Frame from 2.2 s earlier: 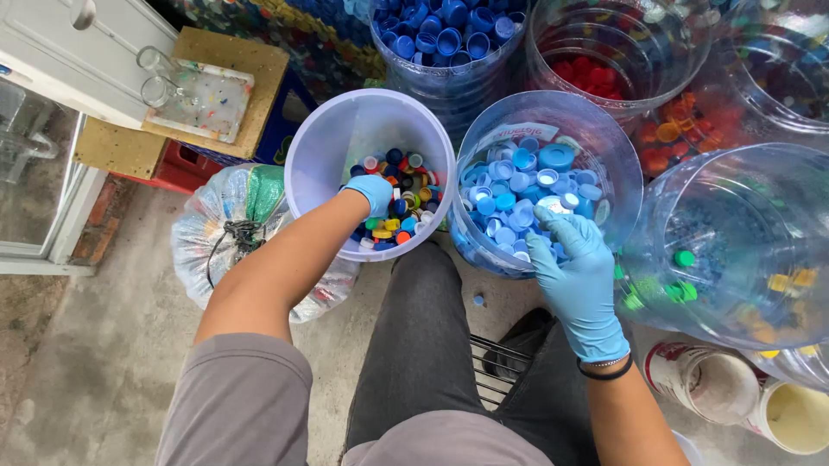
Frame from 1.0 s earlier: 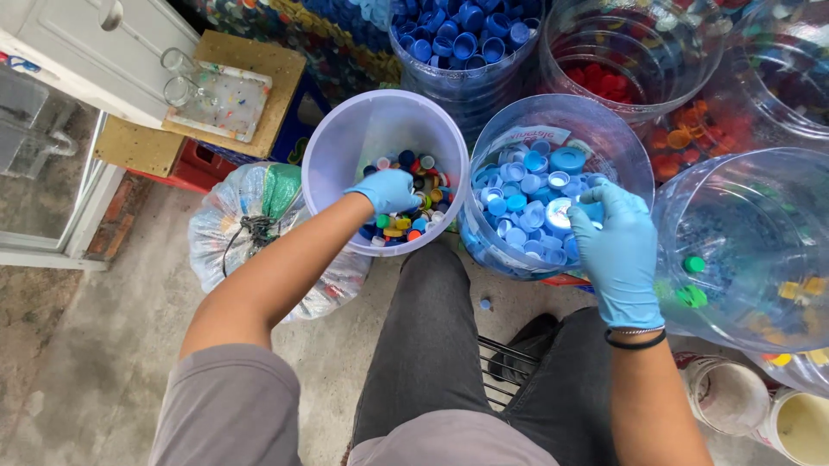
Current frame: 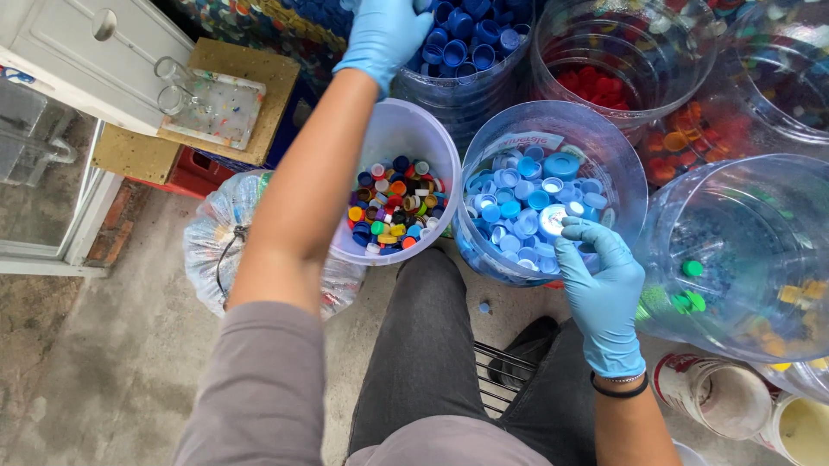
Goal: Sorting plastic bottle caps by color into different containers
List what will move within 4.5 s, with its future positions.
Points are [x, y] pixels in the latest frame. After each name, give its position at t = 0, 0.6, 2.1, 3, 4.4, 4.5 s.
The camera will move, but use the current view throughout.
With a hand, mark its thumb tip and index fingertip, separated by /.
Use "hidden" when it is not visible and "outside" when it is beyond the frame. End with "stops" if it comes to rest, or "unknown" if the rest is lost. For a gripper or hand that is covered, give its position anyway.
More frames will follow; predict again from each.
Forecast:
red bottle cap: hidden hidden [390, 189] [616, 37] hidden hidden
left hand: [427, 12]/[413, 19] [378, 139]/[369, 147] [402, 184]/[400, 179] [417, 124]/[419, 133] [408, 188]/[410, 179] [412, 191]/[413, 180]
right hand: [562, 239]/[563, 233] [543, 234]/[545, 222] [529, 243]/[539, 225] [624, 41]/[619, 27] [565, 212]/[570, 188] [565, 214]/[568, 191]

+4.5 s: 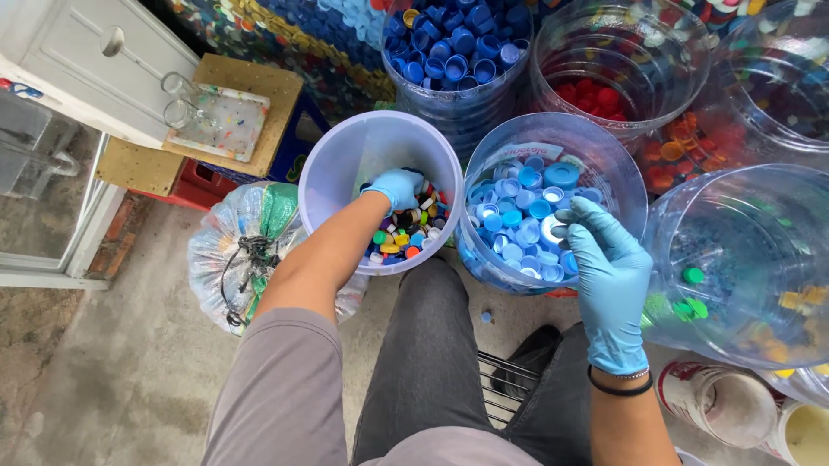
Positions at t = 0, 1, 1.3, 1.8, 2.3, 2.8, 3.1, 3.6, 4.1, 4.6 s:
red bottle cap: hidden [458, 206] [526, 148] hidden hidden hidden hidden hidden hidden hidden
red bottle cap: hidden hidden hidden hidden hidden hidden [428, 185] [462, 214] hidden hidden
left hand: [416, 203]/[416, 193] [460, 207]/[446, 191] [485, 178]/[487, 169] [414, 198]/[419, 189] [422, 193]/[416, 190] [434, 188]/[419, 193] [427, 186]/[421, 185] [469, 224]/[467, 229] [419, 210]/[419, 206] [398, 249]/[387, 250]
right hand: [569, 227]/[572, 204] [465, 241]/[477, 204] [512, 154]/[519, 141] [578, 140]/[587, 105] [549, 221]/[551, 193] [550, 226]/[554, 200] [530, 233]/[538, 200] [444, 219]/[450, 186] [609, 73]/[664, 36] [538, 209]/[540, 174]

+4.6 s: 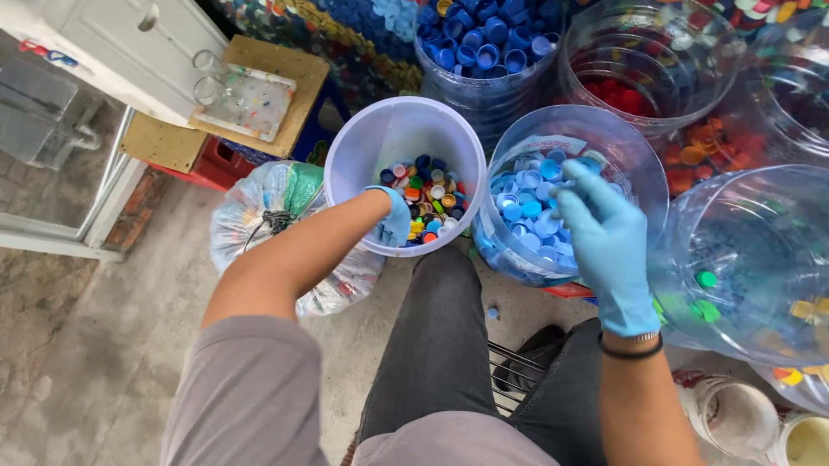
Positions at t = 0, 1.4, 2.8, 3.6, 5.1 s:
dark blue bottle cap: hidden [432, 191] [455, 92] hidden hidden
handful of mixed bottle caps: hidden [405, 202] [377, 169] [394, 184] [385, 192]
light blue bottle cap: hidden hidden [371, 158] [391, 169] hidden
left hand: [415, 235]/[402, 237] [437, 202]/[442, 188] [368, 140]/[371, 157] [379, 163]/[399, 152] [378, 165]/[388, 164]
right hand: [564, 194]/[567, 160] [466, 228]/[467, 202] [440, 96]/[451, 82] [508, 54]/[523, 16] [395, 196]/[385, 175]

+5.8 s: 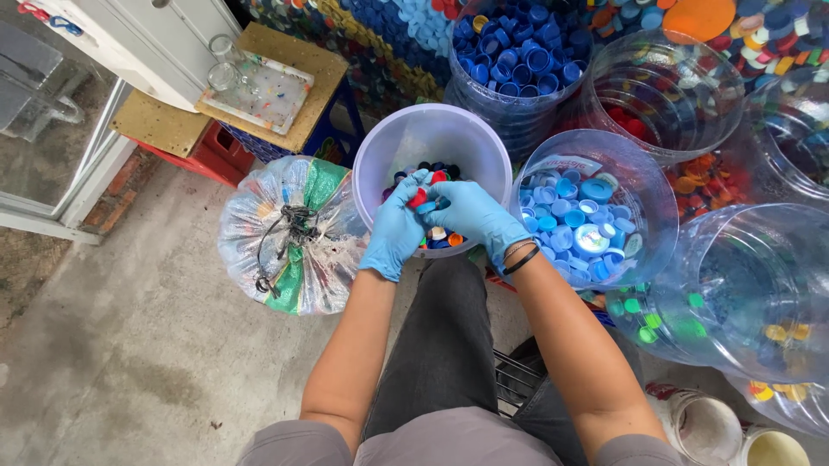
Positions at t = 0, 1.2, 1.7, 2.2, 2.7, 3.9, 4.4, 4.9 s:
light blue bottle cap: [426, 207] [443, 201] [463, 196] [593, 211] hidden hidden hidden hidden
large gold cap: hidden hidden hidden hidden hidden [513, 245] outside outside
left hand: [415, 180]/[425, 169] [406, 183]/[411, 168] [436, 188]/[433, 177] [458, 197]/[458, 191] [435, 198]/[439, 187] [510, 239]/[539, 209] [501, 190]/[503, 181] [416, 202]/[414, 204]
right hand: [422, 219]/[419, 194] [415, 213]/[423, 193] [451, 198]/[462, 171] [561, 214]/[576, 185] [587, 231]/[590, 197] [512, 256]/[533, 216] outside outside

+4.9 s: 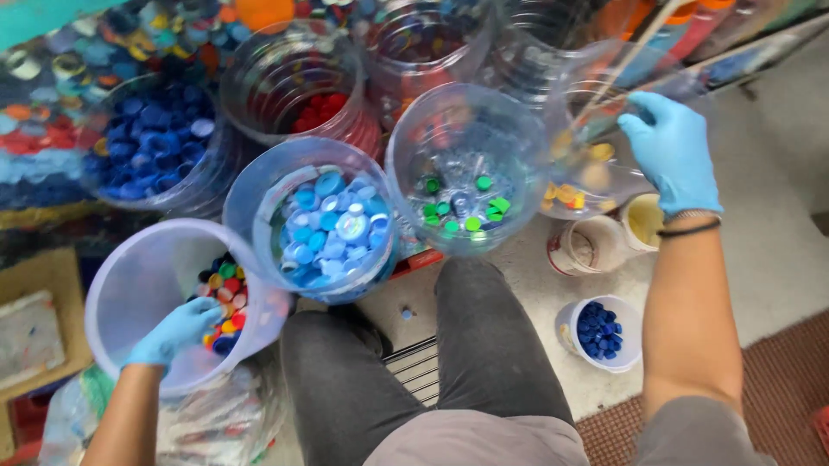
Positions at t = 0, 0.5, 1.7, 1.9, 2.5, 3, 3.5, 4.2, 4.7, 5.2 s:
yellow bottle cap: hidden hidden hidden hidden [172, 287] [160, 302] [129, 305] [136, 291] [144, 306] [160, 306]
bunch of translucent bottle caps: hidden hidden hidden hidden [204, 297] [193, 307] [181, 318] [242, 273] [546, 18] hidden
left hand: [220, 313]/[222, 316] [166, 296]/[169, 294] [121, 346]/[120, 326] [124, 346]/[124, 326] [179, 299]/[168, 288] [171, 304]/[154, 296] [148, 300]/[122, 311] [130, 291]/[123, 299] [133, 306]/[131, 309] [136, 300]/[151, 299]
right hand: [627, 120]/[627, 98] [354, 246]/[337, 224] [238, 314]/[235, 300] [238, 322]/[238, 306] [178, 298]/[171, 283] [126, 297]/[125, 296] [140, 268]/[141, 302] [218, 237]/[217, 256] outside outside

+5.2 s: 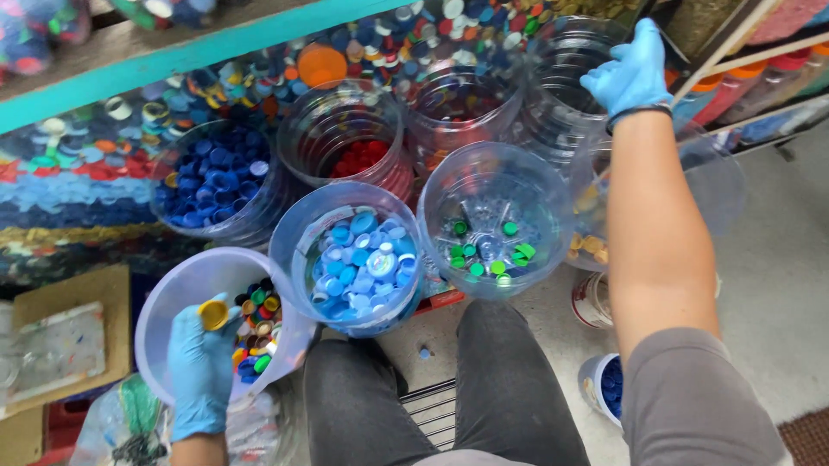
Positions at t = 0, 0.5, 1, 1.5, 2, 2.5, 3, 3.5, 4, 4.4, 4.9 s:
yellow bottle cap: [212, 315] [303, 324] [407, 284] [669, 176] hidden hidden hidden hidden hidden hidden hidden
bunch of dark blue and mixed caps: hidden hidden hidden hidden hidden hidden hidden hidden [239, 333] [226, 324] [209, 313]
left hand: [194, 308]/[206, 308] [333, 328]/[295, 309] [330, 364]/[310, 332] [252, 346]/[250, 338] [270, 346]/[255, 347] [284, 357]/[271, 337] [291, 355]/[281, 338] [280, 354]/[290, 347] [245, 344]/[248, 321] [230, 328]/[236, 320] [190, 291]/[211, 289]
right hand: [640, 20]/[609, 46] [385, 266]/[359, 258] [405, 294]/[405, 259] [675, 176]/[667, 168] [635, 205]/[626, 182] [471, 323]/[457, 296] [381, 362]/[368, 351] [356, 355]/[342, 350] [309, 365]/[297, 352] [228, 337]/[209, 313] [216, 309]/[203, 287]

